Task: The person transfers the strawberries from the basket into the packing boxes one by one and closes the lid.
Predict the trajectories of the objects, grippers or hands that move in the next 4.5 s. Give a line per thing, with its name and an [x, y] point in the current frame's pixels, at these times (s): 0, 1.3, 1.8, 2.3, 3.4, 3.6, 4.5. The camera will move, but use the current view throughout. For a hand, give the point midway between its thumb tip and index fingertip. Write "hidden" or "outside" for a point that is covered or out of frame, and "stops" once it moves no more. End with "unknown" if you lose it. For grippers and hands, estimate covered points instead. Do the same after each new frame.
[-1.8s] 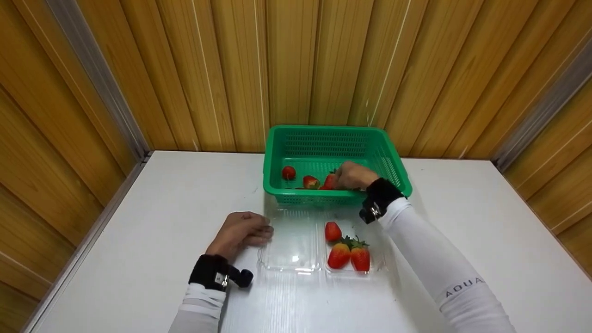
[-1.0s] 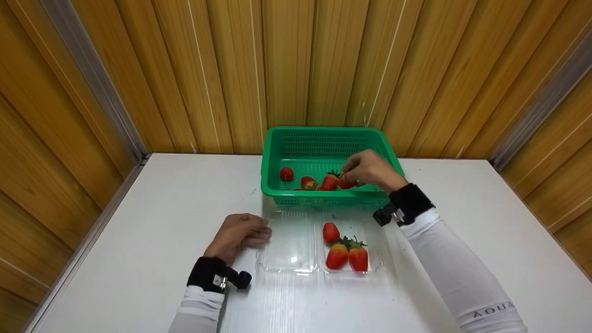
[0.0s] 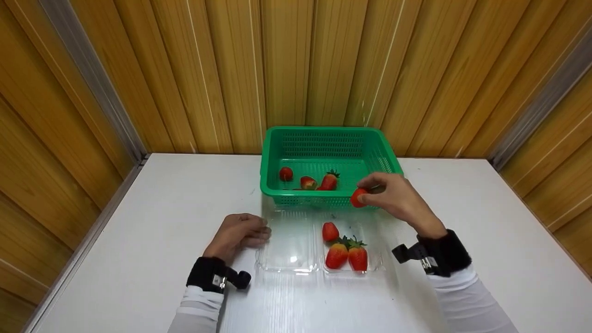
red strawberry with long stem: [360, 197] [360, 221] [358, 227] [356, 231] [351, 237] stops
right hand: [364, 196] [363, 220] [360, 226] [358, 230] [351, 236] [351, 237] [348, 242]

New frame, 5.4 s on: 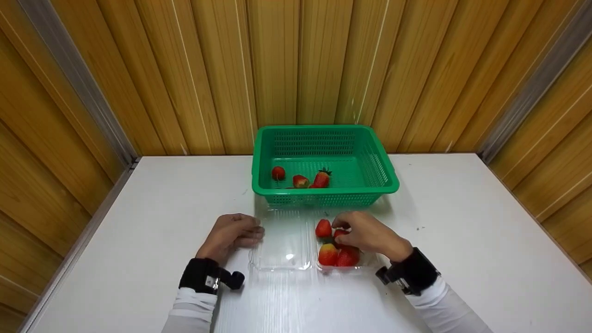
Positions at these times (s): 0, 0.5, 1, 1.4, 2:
right hand: [340, 239] [344, 230] [348, 217] [349, 196] [342, 180]

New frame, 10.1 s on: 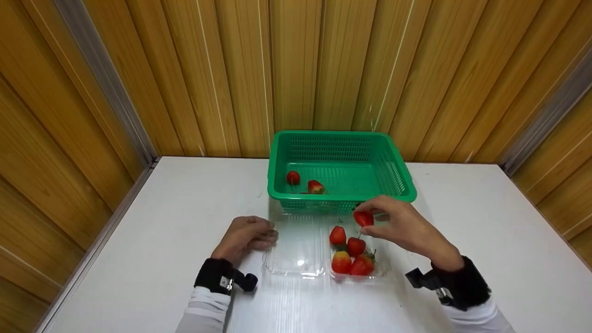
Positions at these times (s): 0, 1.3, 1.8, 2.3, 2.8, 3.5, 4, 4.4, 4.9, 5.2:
large strawberry with green leaves: [364, 218] [367, 229] [365, 234] [364, 237] stops
right hand: [364, 226] [365, 239] [366, 243] [366, 246] [365, 246] [364, 246] [366, 247] [366, 245] [366, 240] [363, 235]

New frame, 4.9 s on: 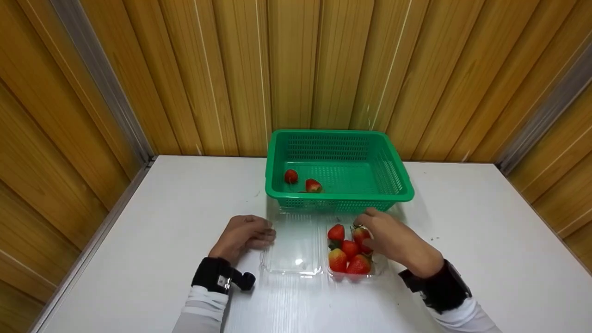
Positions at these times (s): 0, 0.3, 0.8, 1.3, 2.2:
right hand: [364, 239] [361, 234] [351, 223] [343, 209] [329, 194]

